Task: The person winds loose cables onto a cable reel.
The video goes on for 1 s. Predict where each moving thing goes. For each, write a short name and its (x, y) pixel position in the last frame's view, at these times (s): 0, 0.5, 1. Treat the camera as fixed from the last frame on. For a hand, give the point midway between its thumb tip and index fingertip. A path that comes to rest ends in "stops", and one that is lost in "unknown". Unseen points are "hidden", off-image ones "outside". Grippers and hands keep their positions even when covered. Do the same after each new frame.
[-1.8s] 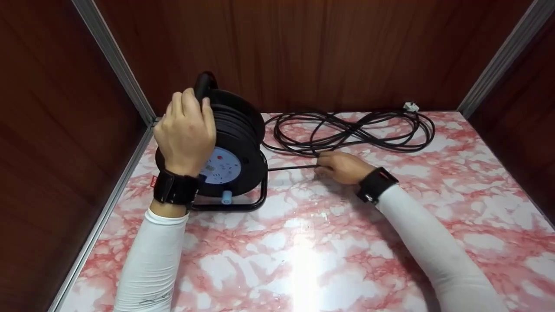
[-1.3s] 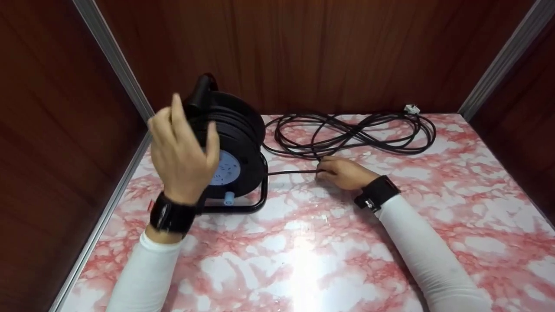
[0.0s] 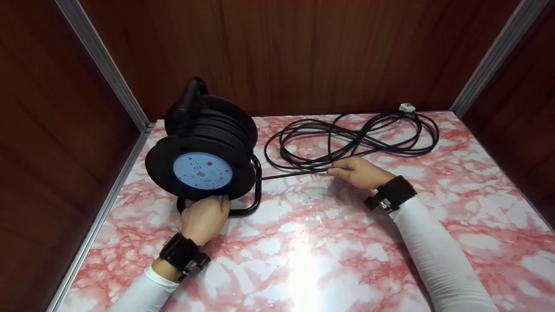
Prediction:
left hand: (227, 202) (224, 203) (215, 201)

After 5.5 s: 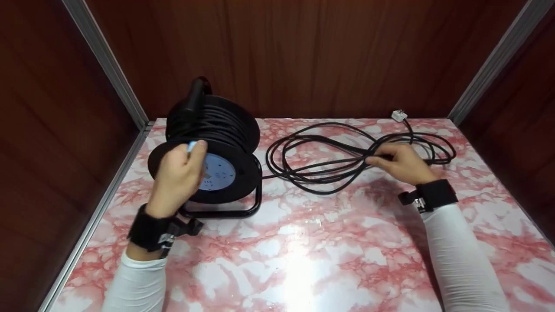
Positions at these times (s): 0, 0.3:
left hand: (207, 151) (223, 154)
right hand: (374, 159) (364, 167)

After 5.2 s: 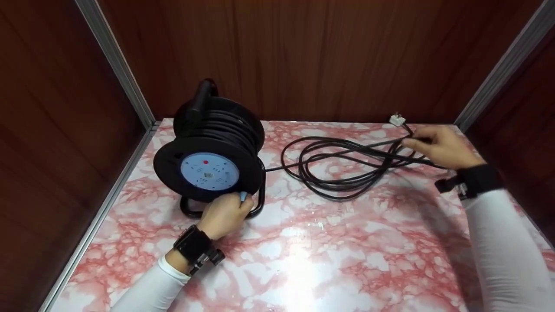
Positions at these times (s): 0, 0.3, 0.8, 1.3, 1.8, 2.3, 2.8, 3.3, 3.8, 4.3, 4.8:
black power cable with white plug: (371, 160) (372, 163) (372, 163) (373, 163) (374, 165) (377, 168) (381, 170) (386, 170) (387, 168) (389, 170) (391, 174)
left hand: (249, 202) (244, 204) (229, 207) (222, 208) (214, 207) (206, 205) (201, 203) (194, 200) (189, 196) (183, 193) (179, 190)
right hand: (407, 144) (406, 168) (394, 178) (390, 186) (396, 179) (403, 181) (405, 175) (411, 173) (416, 169) (419, 167) (419, 179)

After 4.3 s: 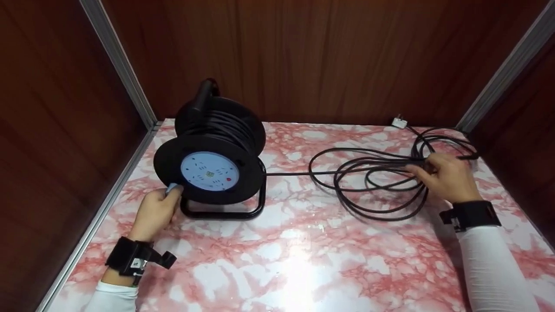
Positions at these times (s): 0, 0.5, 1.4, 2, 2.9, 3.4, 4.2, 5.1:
left hand: (183, 193) (179, 190) (174, 164) (177, 163) (177, 162) (184, 157) (221, 154) (233, 158)
right hand: (422, 170) (422, 182) (396, 188) (401, 173) (421, 176) (418, 175) (394, 184) (414, 175)

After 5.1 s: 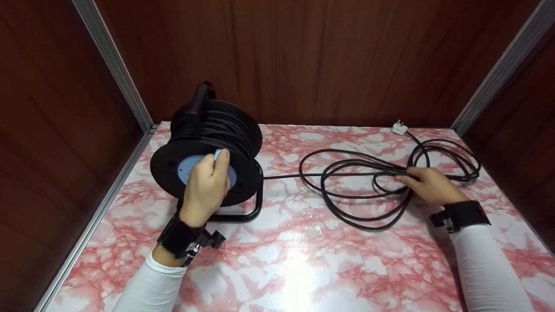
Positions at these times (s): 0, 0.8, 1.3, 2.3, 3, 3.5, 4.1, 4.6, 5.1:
black power cable with white plug: (385, 178) (386, 177) (391, 181) (394, 183) stops
left hand: (229, 161) (241, 168) (249, 172) (258, 192) (251, 201) (245, 205) (232, 208) (222, 210) (209, 207)
right hand: (409, 177) (415, 165) (422, 174) (419, 175) (418, 168) (417, 170) (411, 173) (417, 177) (412, 183)

